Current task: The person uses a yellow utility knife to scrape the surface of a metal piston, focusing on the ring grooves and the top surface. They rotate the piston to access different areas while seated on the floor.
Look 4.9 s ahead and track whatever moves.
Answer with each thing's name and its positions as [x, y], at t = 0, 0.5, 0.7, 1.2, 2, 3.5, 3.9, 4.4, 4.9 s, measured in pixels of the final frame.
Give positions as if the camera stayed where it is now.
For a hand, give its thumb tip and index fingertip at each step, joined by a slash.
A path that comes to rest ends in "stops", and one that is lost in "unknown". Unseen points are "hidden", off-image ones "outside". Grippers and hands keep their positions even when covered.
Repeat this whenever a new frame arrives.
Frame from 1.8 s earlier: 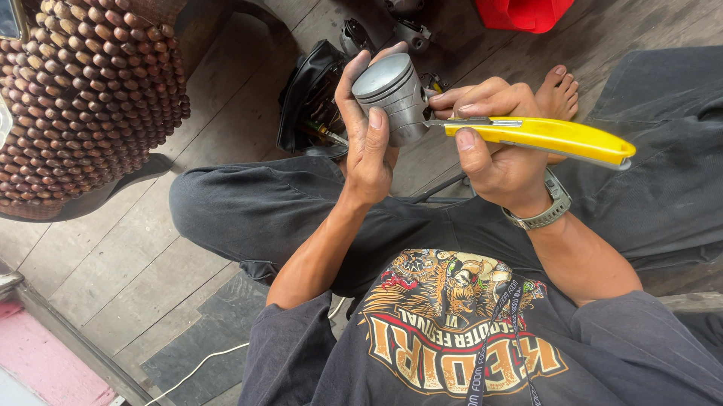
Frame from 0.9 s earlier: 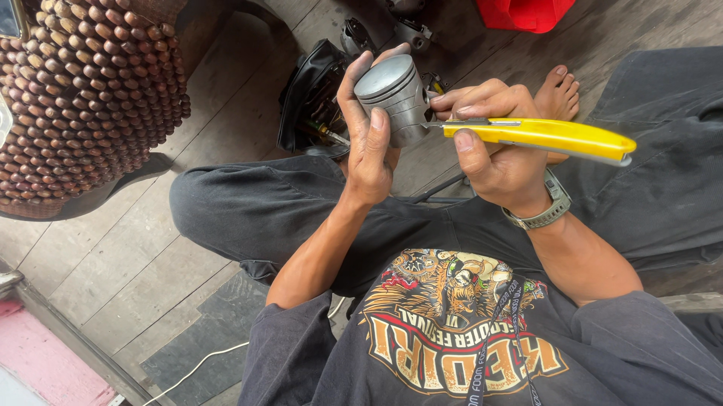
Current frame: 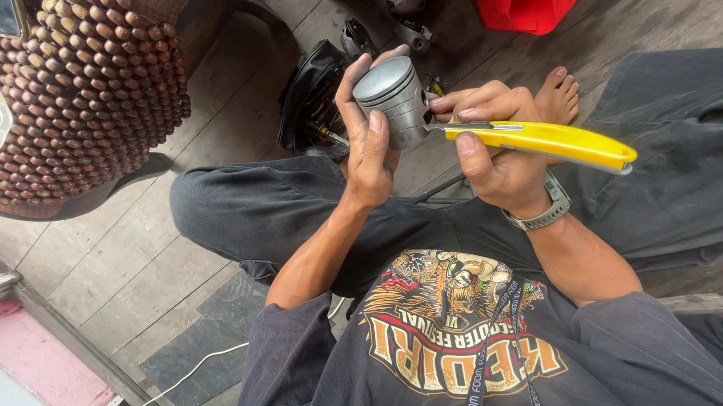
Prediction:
silver metal piston: [393, 101] [393, 102] [393, 102] [396, 103] [394, 103] [404, 108] [403, 110] [400, 109] [406, 111]
yellow and gray utility knife: [535, 138] [535, 138] [535, 138] [530, 140] [530, 141] [556, 123] [529, 142] [525, 149] [530, 144]
left hand: [377, 118]/[367, 59] [377, 117]/[367, 59] [376, 116]/[368, 59] [377, 117]/[372, 60] [373, 117]/[368, 59] [356, 96]/[391, 60] [358, 100]/[391, 60] [359, 99]/[389, 60] [370, 105]/[393, 64]
right hand: [460, 133]/[473, 115] [459, 133]/[471, 113] [459, 133]/[472, 115] [454, 134]/[467, 117] [458, 134]/[470, 114] [480, 121]/[484, 105] [455, 134]/[472, 113] [453, 137]/[469, 117] [456, 133]/[474, 112]

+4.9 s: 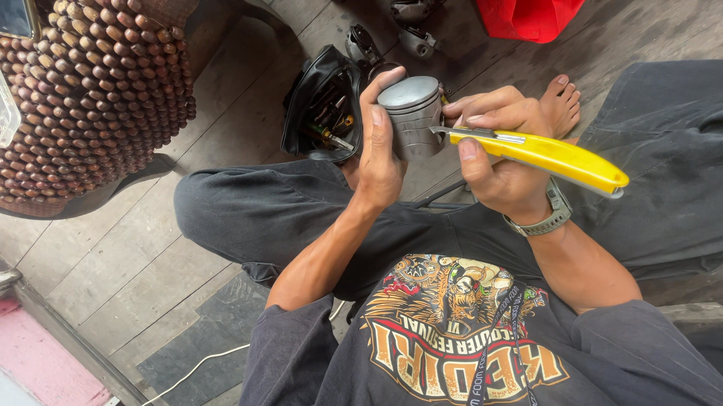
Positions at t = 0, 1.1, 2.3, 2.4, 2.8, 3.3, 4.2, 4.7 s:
silver metal piston: [412, 117] [409, 124] [413, 124] [411, 124] [413, 127] [411, 133] [416, 142] [423, 138]
yellow and gray utility knife: [535, 152] [525, 160] [516, 172] [525, 165] [553, 155] [561, 141] [565, 141] [556, 147]
left hand: [377, 111]/[400, 71] [375, 107]/[414, 74] [382, 114]/[417, 72] [382, 114]/[415, 71] [378, 112]/[425, 69] [373, 107]/[430, 72] [376, 115]/[442, 89] [381, 121]/[440, 87]
right hand: [462, 140]/[480, 120] [459, 149]/[477, 120] [453, 160]/[470, 134] [459, 150]/[476, 128] [479, 143]/[491, 124] [492, 130]/[502, 111] [486, 134]/[495, 118] [476, 140]/[487, 122]

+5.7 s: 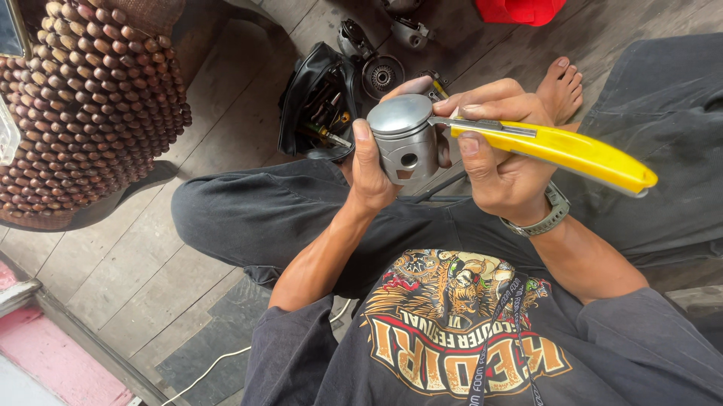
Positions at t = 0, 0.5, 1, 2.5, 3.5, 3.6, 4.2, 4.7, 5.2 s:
silver metal piston: [404, 139] [405, 138] [405, 139] [409, 141] [416, 130] [417, 131] [410, 131] [411, 132] [402, 129]
yellow and gray utility knife: [547, 144] [541, 151] [548, 156] [552, 152] [553, 129] [551, 133] [537, 144] [562, 127] [552, 99]
left hand: [359, 123]/[429, 81] [358, 123]/[427, 81] [357, 123]/[427, 79] [369, 131]/[416, 87] [386, 124]/[413, 80] [388, 125]/[413, 81] [395, 129]/[392, 85] [419, 152]/[397, 87] [428, 149]/[378, 87]
right hand: [464, 133]/[473, 114] [461, 136]/[473, 114] [467, 148]/[470, 122] [474, 139]/[477, 119] [471, 125]/[490, 103] [469, 127]/[488, 105] [456, 136]/[473, 114] [479, 123]/[496, 102] [491, 111]/[515, 79]

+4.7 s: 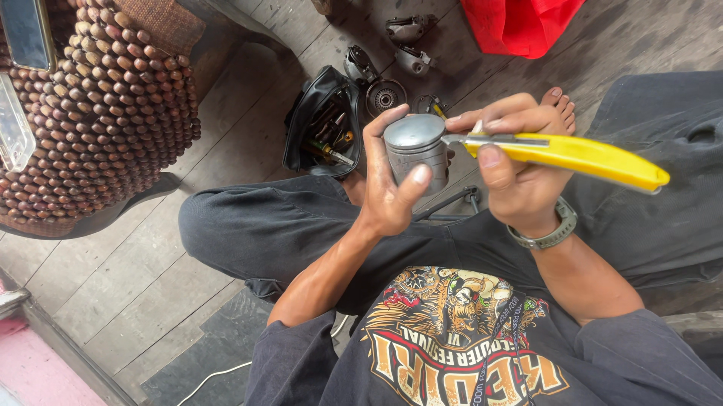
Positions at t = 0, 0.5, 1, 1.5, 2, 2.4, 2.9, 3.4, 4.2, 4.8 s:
yellow and gray utility knife: [559, 152] [550, 126] [530, 153] [532, 149] [539, 131] [539, 133] [538, 133] [537, 134] stops
left hand: [425, 170]/[404, 110] [434, 169]/[388, 109] [420, 159]/[388, 108] [423, 159]/[398, 98] [417, 169]/[413, 105] [416, 168]/[416, 106] stops
right hand: [483, 146]/[498, 127] [492, 135]/[516, 107] [479, 154]/[506, 111] [486, 154]/[498, 124] [505, 140]/[501, 118] [494, 140]/[490, 123] [492, 143]/[487, 125] stops

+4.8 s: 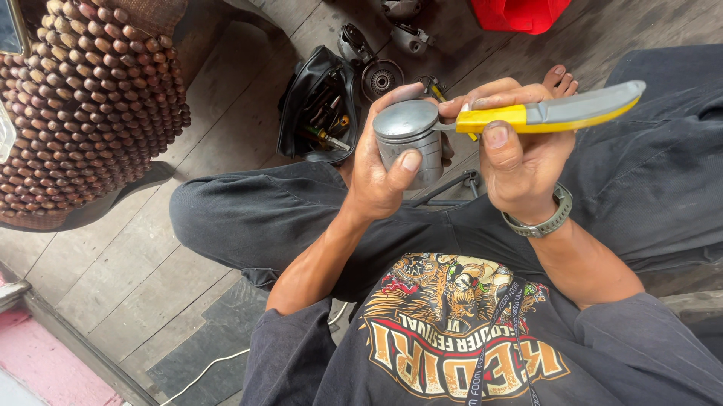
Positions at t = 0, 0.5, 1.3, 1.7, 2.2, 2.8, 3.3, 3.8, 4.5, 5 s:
yellow and gray utility knife: [539, 117] [530, 128] [531, 134] [553, 117] [556, 129] [536, 140] [534, 142] [547, 131] [531, 140] [530, 148]
left hand: [415, 157]/[417, 89] [418, 157]/[415, 89] [423, 155]/[410, 88] [417, 166]/[418, 94] [415, 164]/[423, 94] [429, 156]/[414, 92] [433, 154]/[412, 91] [433, 150]/[413, 89] [439, 145]/[410, 88] [443, 141]/[407, 87]
right hand: [489, 129]/[488, 108] [477, 136]/[480, 113] [476, 139]/[479, 118] [515, 128]/[507, 107] [502, 139]/[497, 115] [477, 143]/[480, 122] [473, 144]/[479, 122] [485, 132]/[489, 110] [468, 141]/[472, 120] [466, 143]/[473, 121]

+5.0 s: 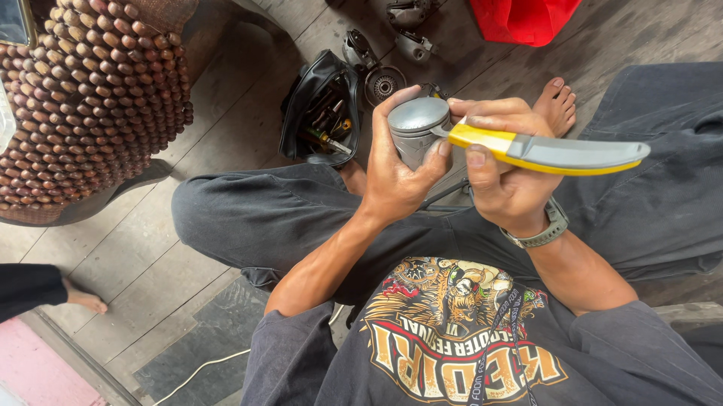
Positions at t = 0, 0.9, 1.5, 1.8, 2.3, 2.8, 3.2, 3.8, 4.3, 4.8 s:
yellow and gray utility knife: [537, 152] [538, 148] [535, 149] [540, 143] [538, 150] [532, 152] [518, 159] [530, 145] [559, 134] [536, 156]
left hand: [450, 145]/[415, 91] [447, 141]/[412, 91] [449, 141]/[409, 91] [450, 138]/[407, 92] [451, 137]/[403, 92] [450, 137]/[400, 93] [450, 141]/[394, 91] [450, 141]/[394, 92] [444, 140]/[398, 88] [439, 144]/[405, 93]
right hand: [475, 147]/[481, 126] [476, 141]/[482, 120] [469, 144]/[478, 120] [474, 136]/[483, 115] [472, 138]/[479, 115] [467, 141]/[474, 115] [454, 141]/[464, 122] [468, 134]/[475, 112] [502, 130]/[497, 109] [470, 148]/[473, 120]

